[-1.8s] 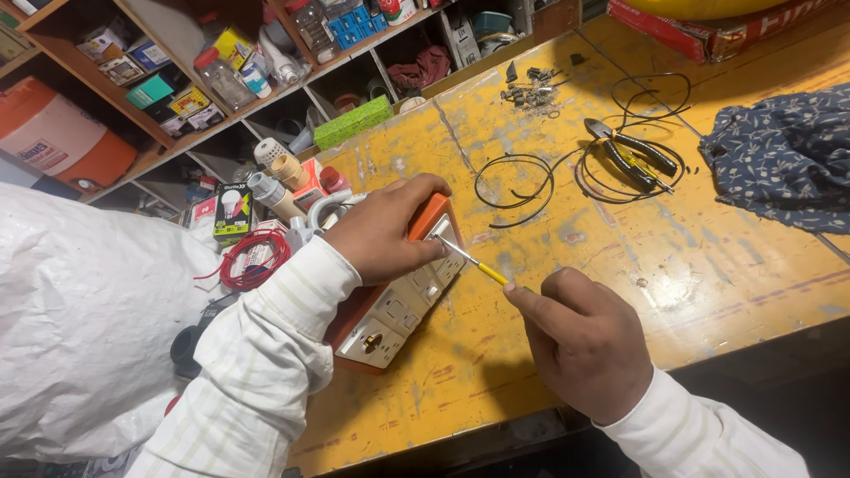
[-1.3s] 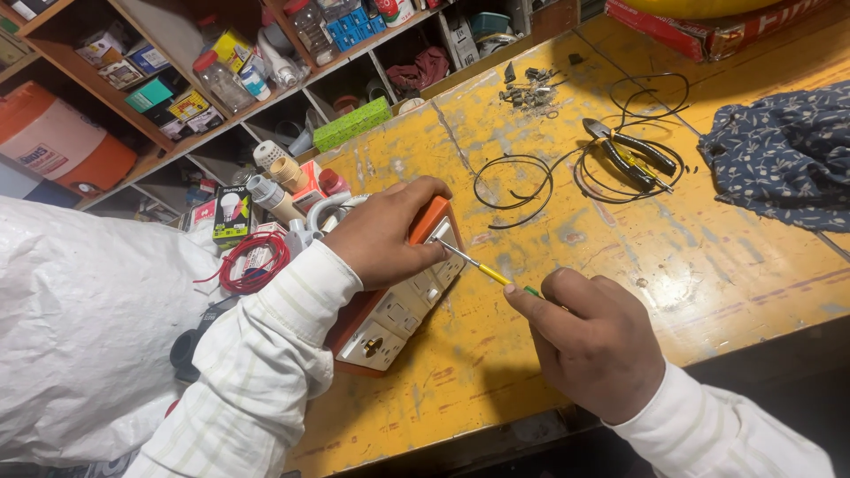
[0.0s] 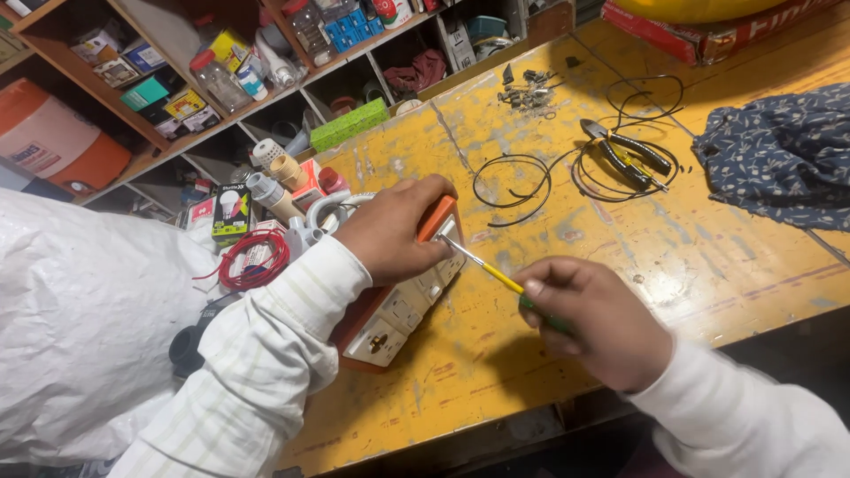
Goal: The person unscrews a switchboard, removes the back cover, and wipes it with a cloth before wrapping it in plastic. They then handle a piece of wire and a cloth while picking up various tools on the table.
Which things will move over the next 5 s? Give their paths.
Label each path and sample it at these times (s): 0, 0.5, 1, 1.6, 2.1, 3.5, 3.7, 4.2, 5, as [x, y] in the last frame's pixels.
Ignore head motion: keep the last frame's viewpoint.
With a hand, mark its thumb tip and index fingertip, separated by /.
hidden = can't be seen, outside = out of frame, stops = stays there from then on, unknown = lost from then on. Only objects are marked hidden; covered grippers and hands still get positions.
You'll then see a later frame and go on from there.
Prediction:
orange and white switchboard: [401, 292] [403, 295] [402, 293] [400, 294] [399, 296] [400, 294] [400, 293] [401, 295] [364, 266]
green and yellow screwdriver: [517, 288] [525, 293] [525, 293] [520, 291] [514, 290] [520, 292] [521, 289] [524, 290] [580, 245]
left hand: [449, 250]/[447, 195] [450, 253]/[450, 198] [448, 253]/[448, 198] [450, 256]/[448, 201] [445, 252]/[446, 198] [446, 254]/[446, 199] [448, 255]/[449, 197] [453, 258]/[451, 201] [379, 208]/[380, 166]
right hand: [531, 290]/[515, 286] [540, 280]/[525, 289] [545, 284]/[523, 286] [517, 307]/[514, 289] [524, 312]/[519, 285] [523, 291]/[506, 284] [516, 309]/[512, 285] [526, 312]/[517, 289] [578, 254]/[588, 230]

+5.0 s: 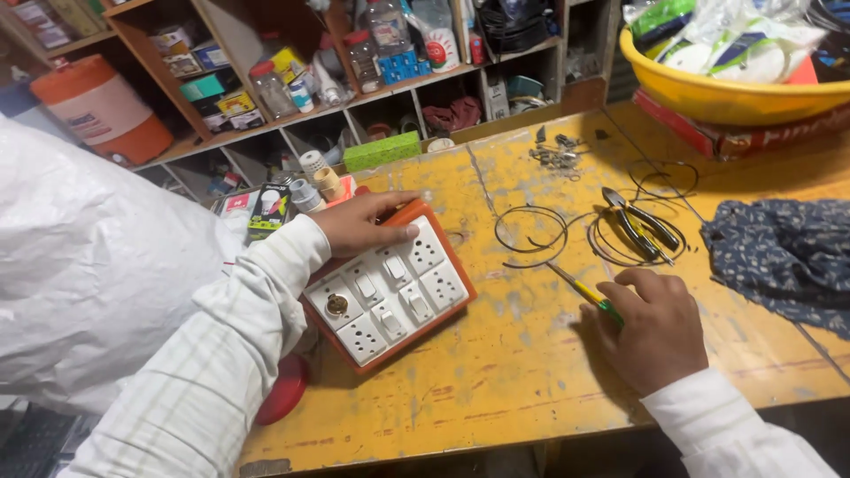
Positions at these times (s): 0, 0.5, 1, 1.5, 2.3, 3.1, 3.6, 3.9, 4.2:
orange and white switchboard: [389, 285] [417, 322] [407, 331] [406, 331] [411, 330] [445, 348] [456, 330] [440, 319] [366, 298]
green and yellow screwdriver: [598, 301] hidden hidden hidden [570, 321] [593, 320] [566, 330] [543, 323] [543, 323]
dark blue patterned cloth: [784, 259] [784, 259] [784, 259] [784, 259] [784, 259] [784, 259] [784, 259] [784, 259] [805, 257]
left hand: [415, 235]/[420, 198] [460, 332]/[436, 218] [466, 334]/[433, 215] [468, 334]/[433, 214] [473, 334]/[436, 213] [459, 399]/[465, 346] [475, 380]/[489, 338] [453, 369]/[436, 315] [306, 302]/[315, 273]
right hand: [591, 311]/[604, 290] [490, 243]/[478, 233] [463, 254]/[468, 253] [491, 242]/[483, 218] [515, 209]/[519, 202] [610, 337]/[625, 318] [611, 331]/[623, 329] [622, 317]/[640, 308] [741, 281]/[791, 215]

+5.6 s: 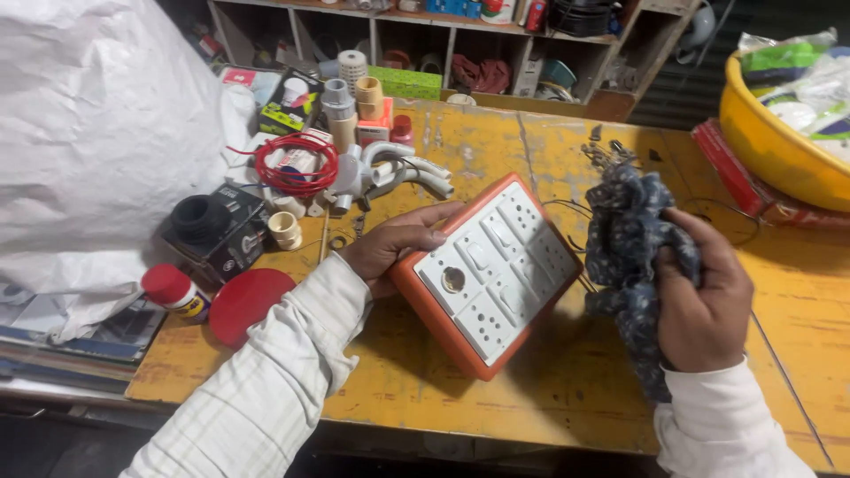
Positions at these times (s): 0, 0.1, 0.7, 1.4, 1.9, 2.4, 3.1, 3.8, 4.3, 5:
orange and white switchboard: [487, 276] [489, 275] [480, 273] [489, 263] [486, 264] [476, 259] [506, 287] [453, 302] [433, 298] [401, 297]
dark blue patterned cloth: [635, 259] [647, 257] [623, 337] [564, 274] [548, 269] [584, 353] [615, 288] [616, 307] [632, 264] [655, 393]
left hand: [438, 239]/[479, 211] [434, 242]/[471, 210] [426, 230]/[455, 207] [412, 219]/[448, 190] [409, 209]/[438, 198] [419, 228]/[442, 193] [468, 331]/[467, 282] [369, 246]/[391, 220] [337, 228]/[384, 216] [292, 247]/[341, 224]
right hand: [670, 258]/[682, 215] [680, 251]/[701, 203] [640, 351]/[646, 325] [568, 235]/[573, 209] [468, 249]/[454, 213] [659, 309]/[647, 286] [526, 227]/[537, 178] [615, 247]/[574, 198] [559, 242]/[556, 174] [594, 288]/[610, 249]

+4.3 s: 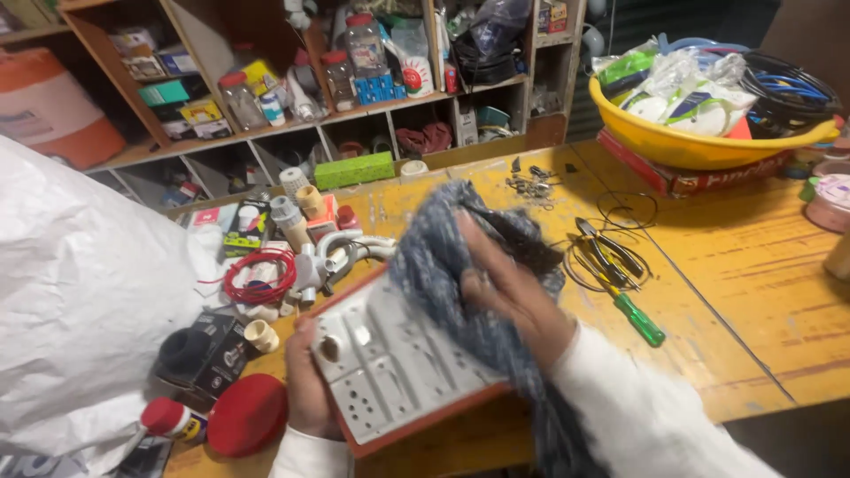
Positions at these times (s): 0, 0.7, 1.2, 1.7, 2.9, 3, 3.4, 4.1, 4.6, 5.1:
orange and white switchboard: [405, 356] [379, 363] [448, 304] [449, 295] [767, 285] [736, 281] [709, 261] [725, 261] [725, 278] [663, 282]
dark blue patterned cloth: [485, 292] [579, 389] [560, 313] [535, 390] [800, 419] [776, 407] [735, 409] [773, 402] [821, 415] [743, 335]
clear plastic bag: hidden hidden hidden hidden hidden hidden hidden hidden [522, 370] [481, 366]
left hand: [304, 320]/[346, 297] [270, 347]/[311, 315] [353, 321]/[409, 289] [361, 354]/[416, 297] [491, 388]/[477, 339] [453, 372]/[436, 330] [439, 345]/[422, 322] [378, 398]/[365, 381] [441, 422]/[436, 389] [387, 392]/[385, 364]
right hand: [474, 280]/[463, 224] [537, 306]/[542, 268] [597, 267]/[606, 230] [536, 273]/[529, 236] [769, 317]/[769, 313] [786, 310]/[782, 310] [789, 303]/[762, 304] [812, 294]/[790, 301] [816, 310]/[802, 325] [726, 320]/[727, 327]

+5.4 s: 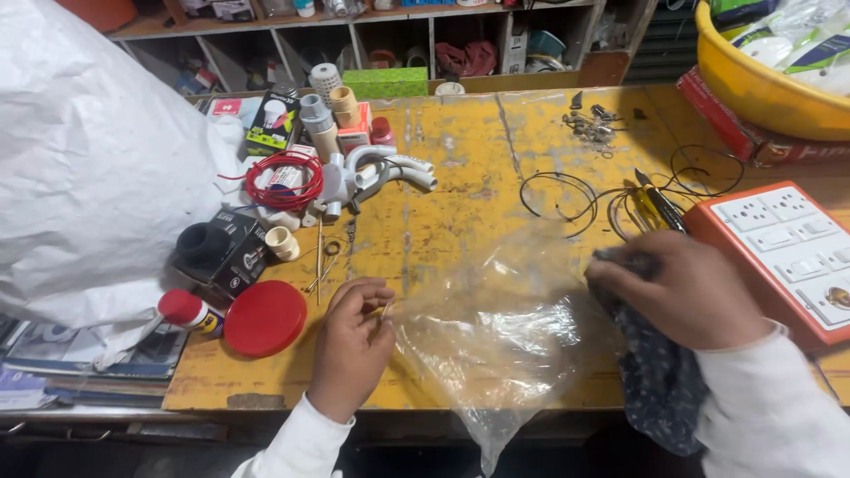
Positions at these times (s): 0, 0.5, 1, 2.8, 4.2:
dark blue patterned cloth: [653, 352] [632, 353] [626, 354] [523, 293] [542, 344]
clear plastic bag: [498, 339] [495, 306] [488, 299] [462, 290] [442, 289]
left hand: [390, 319]/[390, 292] [384, 296]/[371, 290] [399, 313]/[395, 312] [423, 359]/[419, 320] [419, 382]/[393, 310]
right hand: [599, 276]/[618, 261] [580, 276]/[572, 273] [571, 273]/[567, 276] [517, 268]/[515, 235] [458, 375]/[437, 325]

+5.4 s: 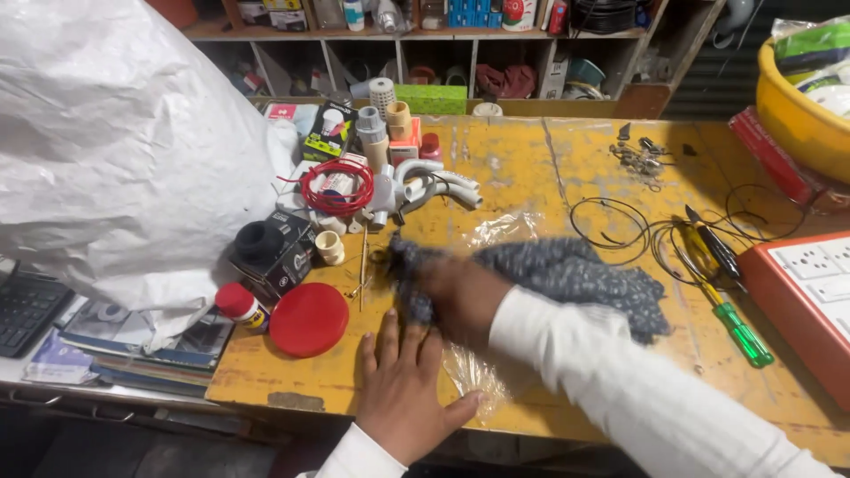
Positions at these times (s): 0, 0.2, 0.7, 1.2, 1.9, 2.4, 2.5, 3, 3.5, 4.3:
dark blue patterned cloth: [531, 283] [546, 275] [622, 243] [639, 266] [712, 250] [651, 259] [613, 338] [607, 305] [571, 329] [552, 337]
clear plastic bag: [481, 312] [481, 312] [481, 312] [491, 308] [628, 200] [526, 307] [527, 298] [516, 315] stops
left hand: [474, 397]/[431, 330] [473, 398]/[430, 329] [467, 395]/[423, 325] [441, 319]/[435, 305] [542, 272]/[540, 267] [498, 405]/[473, 348] [482, 390]/[458, 330] [493, 397]/[462, 336] [568, 323]/[535, 261] [504, 287]/[497, 243]
right hand: [448, 298]/[422, 265] [443, 328]/[413, 293] [508, 232]/[499, 210] [585, 252]/[574, 226] [773, 228]/[765, 208] [679, 271]/[688, 237] [511, 382]/[503, 341] [512, 305]/[501, 270] [560, 273]/[544, 264] [528, 330]/[515, 272]

